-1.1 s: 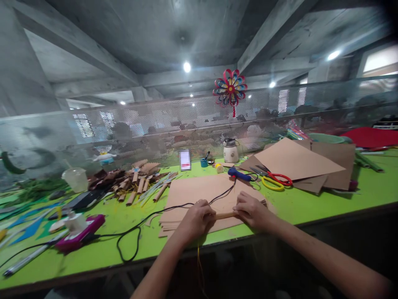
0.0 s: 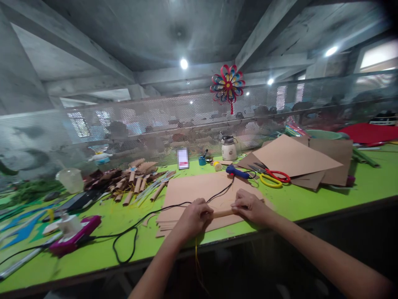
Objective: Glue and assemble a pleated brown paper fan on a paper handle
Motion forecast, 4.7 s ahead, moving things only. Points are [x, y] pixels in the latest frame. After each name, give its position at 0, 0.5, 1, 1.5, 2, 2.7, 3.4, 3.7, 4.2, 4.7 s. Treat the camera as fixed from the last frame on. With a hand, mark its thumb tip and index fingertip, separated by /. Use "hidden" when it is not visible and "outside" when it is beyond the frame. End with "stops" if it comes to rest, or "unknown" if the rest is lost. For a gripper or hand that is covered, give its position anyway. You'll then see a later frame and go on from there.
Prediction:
folded brown paper fan with handle and yellow string: [223, 213] [222, 213] [223, 213] [222, 213] [223, 213] [222, 213] [222, 213] [221, 214] [220, 212] [215, 194]
left hand: [211, 214]/[214, 217] [211, 214]/[214, 217] [212, 214]/[215, 216] [211, 214]/[214, 217] [211, 214]/[214, 216] [211, 214]/[214, 217] [211, 216]/[213, 218] [210, 214]/[213, 218] [210, 215]/[214, 213] [209, 203]/[209, 207]
right hand: [233, 208]/[235, 213] [233, 208]/[236, 213] [233, 208]/[236, 214] [233, 208]/[236, 214] [234, 208]/[237, 214] [234, 208]/[234, 212] [235, 212]/[230, 206] [233, 213]/[231, 210] [232, 212]/[231, 212] [221, 185]/[223, 190]

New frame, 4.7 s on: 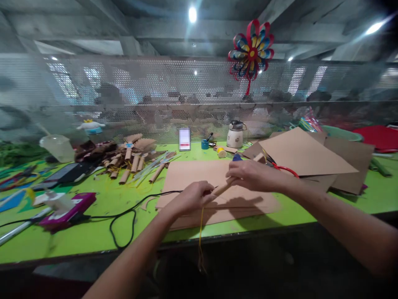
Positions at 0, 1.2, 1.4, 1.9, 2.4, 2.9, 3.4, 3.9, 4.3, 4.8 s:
folded brown paper fan with handle and yellow string: [222, 189] [203, 166] [204, 169] [196, 176] [196, 179] [194, 181] [191, 185] [195, 197] [195, 195] [192, 194]
left hand: [215, 197]/[214, 200] [203, 175]/[205, 167] [206, 177]/[206, 168] [199, 168]/[202, 168] [194, 167]/[199, 168] [192, 169]/[195, 171] [188, 166]/[192, 167] [208, 178]/[207, 182] [205, 177]/[206, 183] [201, 176]/[204, 181]
right hand: [231, 181]/[232, 185] [205, 174]/[200, 178] [205, 176]/[203, 180] [203, 184]/[201, 191] [202, 188]/[201, 194] [201, 196]/[203, 200] [204, 185]/[200, 203] [200, 169]/[199, 164] [192, 146]/[198, 151] [225, 123]/[224, 128]

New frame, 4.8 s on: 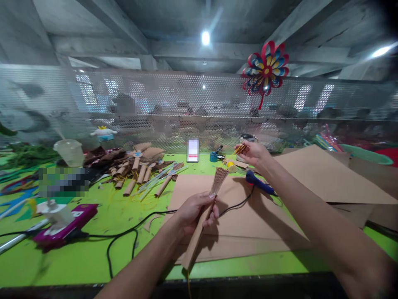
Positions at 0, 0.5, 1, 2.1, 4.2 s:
folded brown paper fan with handle and yellow string: [204, 216] [206, 214] [203, 209] [200, 207] [199, 211]
left hand: [215, 195]/[219, 202] [218, 198]/[220, 203] [213, 188]/[213, 190] [209, 187]/[210, 190] [201, 187]/[209, 188]
right hand: [241, 138]/[239, 142] [233, 112]/[237, 113] [220, 129]/[217, 132] [222, 148]/[220, 149] [269, 182]/[257, 191]

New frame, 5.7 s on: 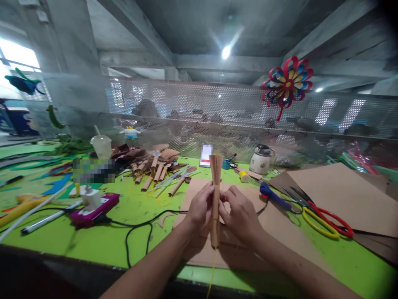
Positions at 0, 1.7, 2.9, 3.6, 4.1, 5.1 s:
folded brown paper fan with handle and yellow string: [216, 202] [209, 207] [221, 210] [222, 209] [220, 212] [226, 204]
left hand: [217, 186]/[221, 185] [215, 184]/[219, 183] [229, 193]/[232, 192] [228, 194]/[233, 201] [225, 192]/[235, 202] [226, 190]/[233, 201]
right hand: [220, 202]/[219, 203] outside [226, 186]/[230, 198] [230, 187]/[235, 199] [229, 188]/[233, 196] [239, 176]/[240, 179]

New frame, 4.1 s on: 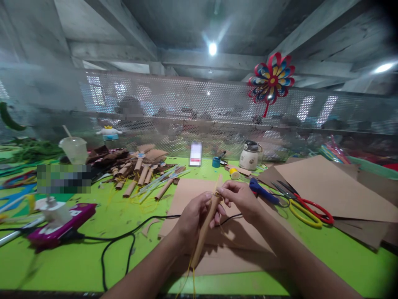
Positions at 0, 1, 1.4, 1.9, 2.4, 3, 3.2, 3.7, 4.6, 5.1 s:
folded brown paper fan with handle and yellow string: [210, 216] [215, 207] [218, 205] [223, 202] [226, 204] stops
left hand: [214, 193]/[225, 203] [215, 191]/[223, 202] [213, 194]/[227, 203] [222, 220]/[231, 211] [225, 226]/[235, 217] [224, 221]/[230, 216] [223, 219]/[230, 215] [224, 217]/[231, 212] [224, 214]/[227, 209] [227, 213]/[226, 209]
right hand: [218, 189]/[223, 197] [228, 176]/[229, 179] [230, 176]/[231, 180] [235, 177]/[234, 180] [238, 182]/[235, 181] [238, 183]/[237, 185] [237, 183]/[238, 186] [239, 183]/[240, 185] [240, 186]/[241, 190] [242, 187]/[240, 191]

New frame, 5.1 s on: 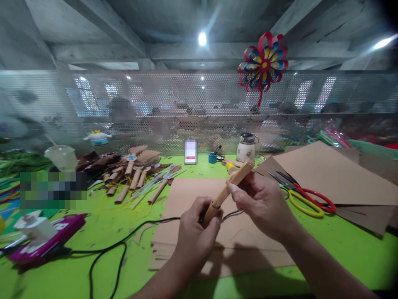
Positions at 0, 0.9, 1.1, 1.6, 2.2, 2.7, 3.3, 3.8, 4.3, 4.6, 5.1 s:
folded brown paper fan with handle and yellow string: [217, 203] [216, 203] [214, 203] [216, 202] [206, 212] [206, 215] [209, 212] [202, 204] [204, 205] [202, 205] [195, 204]
left hand: [219, 216]/[218, 211] [224, 211]/[227, 209] [223, 208]/[223, 214] [220, 208]/[223, 205] [211, 198]/[220, 204] [211, 195]/[220, 204] [216, 193]/[219, 198] [203, 190]/[208, 192] [202, 189]/[205, 189] [201, 188]/[207, 189] [191, 183]/[197, 179]
right hand: [231, 188]/[229, 192] [222, 185]/[223, 190] [220, 186]/[222, 190] [221, 181]/[224, 186] [217, 181]/[216, 193] [211, 193]/[211, 200] [221, 189]/[220, 205] [200, 213]/[197, 206] [203, 211]/[199, 214] [199, 214]/[198, 208] [196, 222]/[198, 229]

